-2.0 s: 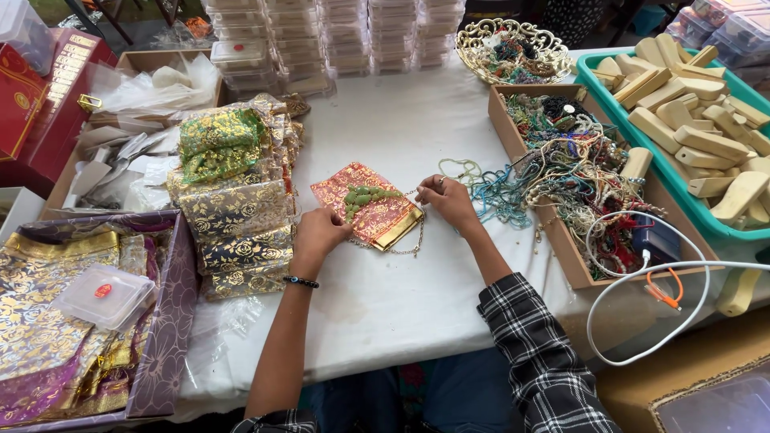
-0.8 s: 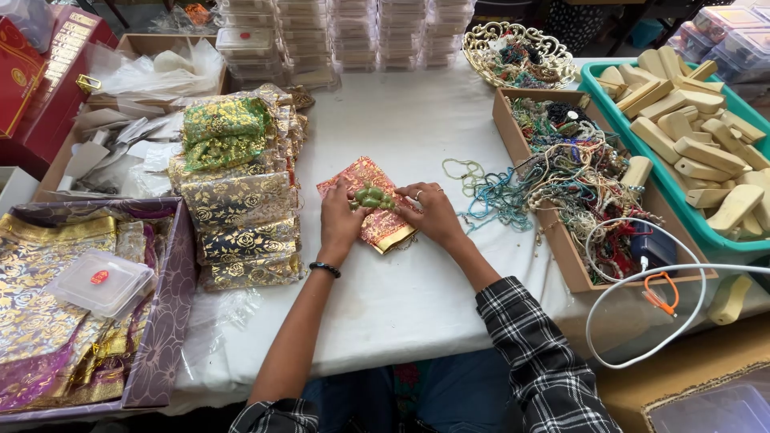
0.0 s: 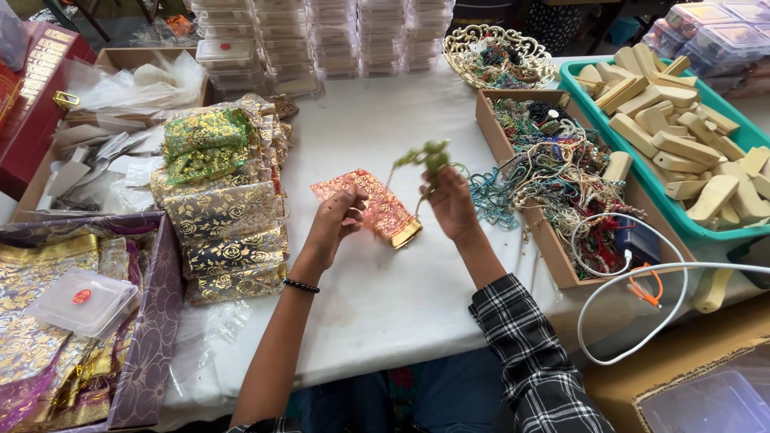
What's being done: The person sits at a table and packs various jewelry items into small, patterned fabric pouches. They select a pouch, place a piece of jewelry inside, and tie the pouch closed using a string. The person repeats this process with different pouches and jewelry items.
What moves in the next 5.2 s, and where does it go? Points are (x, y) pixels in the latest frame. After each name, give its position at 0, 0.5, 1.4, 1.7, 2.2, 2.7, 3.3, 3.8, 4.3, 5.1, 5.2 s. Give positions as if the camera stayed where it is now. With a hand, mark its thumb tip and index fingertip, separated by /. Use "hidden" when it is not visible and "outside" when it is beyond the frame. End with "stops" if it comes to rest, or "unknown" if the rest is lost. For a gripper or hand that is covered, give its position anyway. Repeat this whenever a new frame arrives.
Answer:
red and gold sheer pouch: (371, 204) (407, 189) (403, 201) (380, 247) (374, 264) stops
green stone bead necklace: (427, 158) (477, 153) (512, 159) (518, 153) (384, 213) (381, 219) (369, 213) (391, 234) (370, 207) (388, 233) (386, 230)
left hand: (348, 187)/(363, 199) (394, 230)/(380, 184) (407, 250)/(411, 233) (399, 250)/(375, 266) (361, 199)/(386, 206) (371, 205)/(389, 205) (365, 204)/(374, 195) (384, 211)/(406, 221) (370, 204)/(381, 196) (364, 205)/(402, 214) (361, 205)/(396, 211)
right hand: (440, 171)/(434, 168) (484, 165)/(473, 162) (532, 169)/(524, 164) (534, 165)/(523, 160) (386, 237)/(376, 213) (399, 205)/(397, 177) (392, 238)/(383, 212) (391, 221)/(396, 207) (399, 240)/(384, 217) (400, 219)/(387, 208) (399, 222)/(384, 208)

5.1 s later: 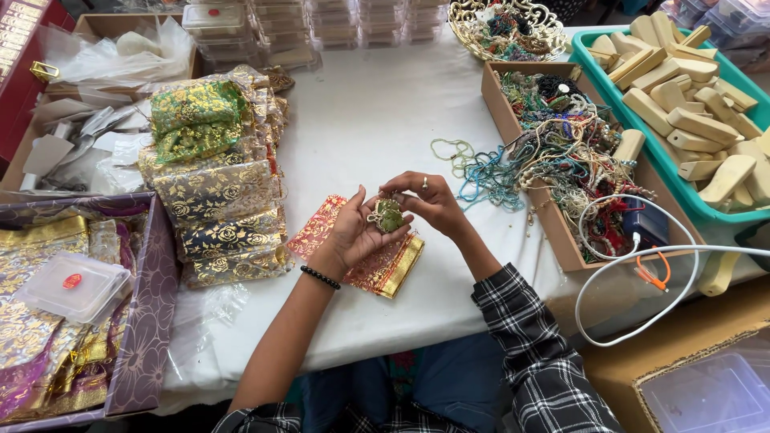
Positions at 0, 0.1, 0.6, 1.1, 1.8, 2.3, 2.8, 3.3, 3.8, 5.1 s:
red and gold sheer pouch: (365, 254) (365, 254) (365, 254) (365, 254) (329, 227) (327, 225) (331, 195) (383, 199) (366, 161) (380, 223)
green stone bead necklace: (386, 215) (384, 212) (351, 190) (391, 188) (418, 173) (414, 192) (412, 193) (409, 194) (370, 204) hidden
bunch of teal bead strands: (482, 176) (482, 176) (482, 176) (482, 176) (482, 176) (482, 176) (482, 176) (482, 176) (482, 176) (458, 217)
left hand: (361, 186)/(401, 195) (359, 186)/(395, 192) (327, 178)/(351, 167) (349, 173)/(373, 159) (387, 219)/(377, 215) (380, 214)/(372, 219) (390, 211)/(382, 210) (351, 181)/(297, 168) (360, 192)/(370, 169) (375, 186)/(374, 188)
right hand: (399, 200)/(385, 189) (397, 203)/(382, 189) (410, 170)/(378, 184) (407, 174)/(375, 181) (433, 162)/(404, 161) (425, 175)/(397, 182) (412, 168)/(374, 192) (408, 181)/(396, 179) (380, 138)/(369, 133) (470, 217)/(456, 210)

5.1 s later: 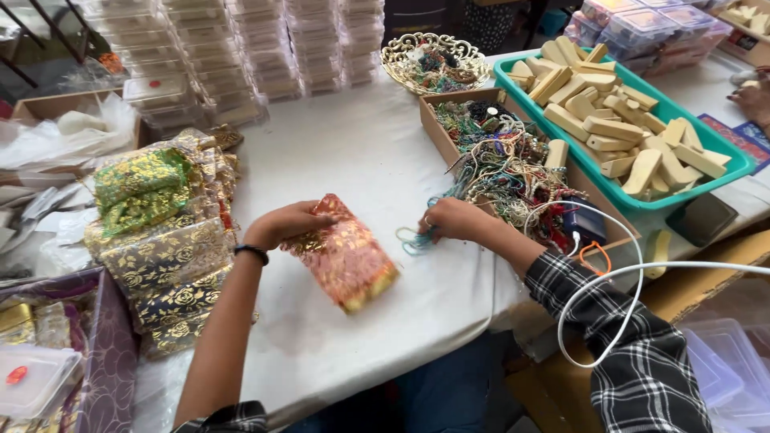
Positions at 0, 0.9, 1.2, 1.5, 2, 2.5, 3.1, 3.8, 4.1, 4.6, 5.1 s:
red and gold sheer pouch: (343, 255) (326, 233) (328, 235) (329, 236) (329, 235) (328, 233) (331, 233) (317, 224) (322, 225) (353, 204) (388, 253)
bunch of teal bead strands: (419, 238) (415, 231) (410, 252) (403, 269) (363, 313) (403, 291) (396, 263) (379, 258) (384, 247) (395, 167) (391, 196)
left hand: (336, 220)/(337, 222) (362, 265)/(359, 268) (362, 257)/(357, 260) (361, 255)/(357, 255) (358, 253)/(355, 256) (360, 253)/(357, 255) (361, 252)/(357, 254) (352, 243)/(352, 238) (360, 250)/(359, 243) (322, 223)/(292, 196) (347, 230)/(347, 215)
right hand: (434, 236)/(420, 232) (432, 199)/(420, 186) (422, 233)/(412, 219) (413, 275)/(405, 240) (378, 310)/(362, 297) (415, 262)/(431, 231) (392, 280)/(394, 265) (385, 224)/(359, 234) (391, 203)/(353, 219) (368, 180)/(369, 180) (386, 231)/(375, 223)

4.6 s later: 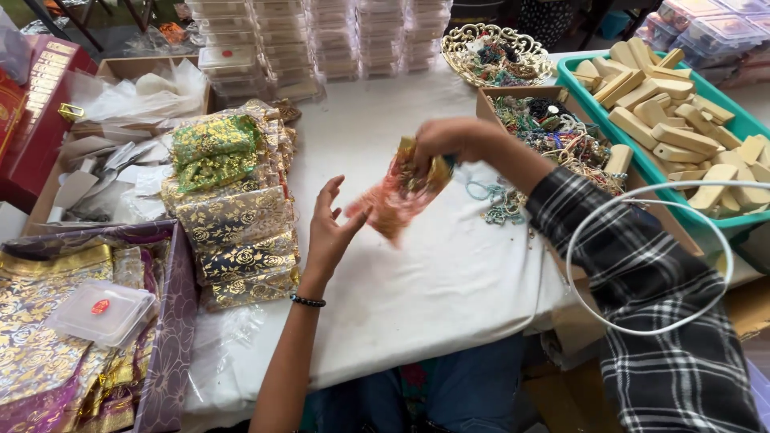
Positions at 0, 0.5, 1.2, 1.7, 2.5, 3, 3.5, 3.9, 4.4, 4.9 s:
red and gold sheer pouch: (399, 192) (429, 244) (432, 251) (434, 220) (422, 215) stops
bunch of teal bead strands: (444, 160) (438, 189) (430, 232) hidden hidden (431, 158) hidden hidden hidden hidden
left hand: (370, 208)/(343, 179) (394, 217)/(395, 203) (391, 218)/(398, 213) (381, 201)/(396, 199) (420, 179)/(385, 201) (423, 156)/(426, 153) (390, 194)/(385, 196) (413, 154)/(376, 188) (424, 165)/(409, 180) (427, 170)/(412, 191)
right hand: (417, 170)/(416, 171) (430, 222)/(417, 214) (439, 219)/(431, 201) (458, 182)/(443, 192) (460, 182)/(460, 184) (463, 185)/(465, 186) (463, 185)/(471, 187) (462, 186)/(468, 190) (460, 184)/(457, 186) (459, 182)/(461, 183)

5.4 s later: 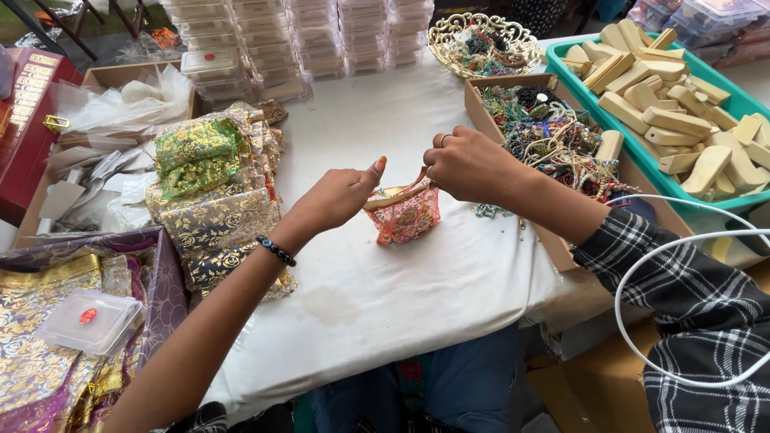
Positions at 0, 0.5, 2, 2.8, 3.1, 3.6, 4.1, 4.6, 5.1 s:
red and gold sheer pouch: (404, 214) (406, 214) (388, 177) (364, 196) (374, 199) (381, 205) (382, 224) (384, 231) (384, 233)
left hand: (384, 164)/(364, 200) (395, 213)/(397, 178) (380, 211)/(345, 163) (348, 203)/(358, 200) (368, 213)/(378, 209) (359, 206)/(364, 194) (351, 200)/(355, 201) (341, 215)/(351, 209) (333, 208)/(350, 199)
right hand: (436, 179)/(440, 179) (431, 181)/(438, 179) (402, 149)/(406, 103) (398, 197)/(375, 192) (389, 198)/(382, 200) (403, 192)/(398, 189) (396, 193)/(395, 187) (410, 196)/(401, 195) (396, 202)/(395, 196)

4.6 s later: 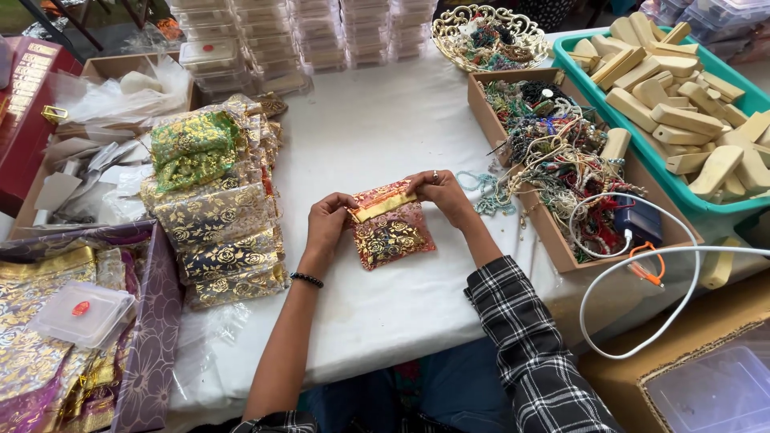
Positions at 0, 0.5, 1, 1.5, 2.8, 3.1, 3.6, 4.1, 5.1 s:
left hand: (347, 209)/(356, 203) (339, 202)/(356, 193) (349, 217)/(342, 193) (354, 219)/(344, 177) (349, 199)/(347, 196) (344, 206)/(352, 206) (366, 209)/(362, 204) (366, 222)/(360, 204) (399, 253)/(385, 243)
right hand: (417, 190)/(408, 190) (403, 197)/(402, 191) (411, 185)/(411, 181) (407, 192)/(405, 188) (423, 182)/(413, 165) (416, 187)/(408, 183) (410, 185)/(410, 194) (411, 208)/(404, 175) (428, 248)/(417, 240)

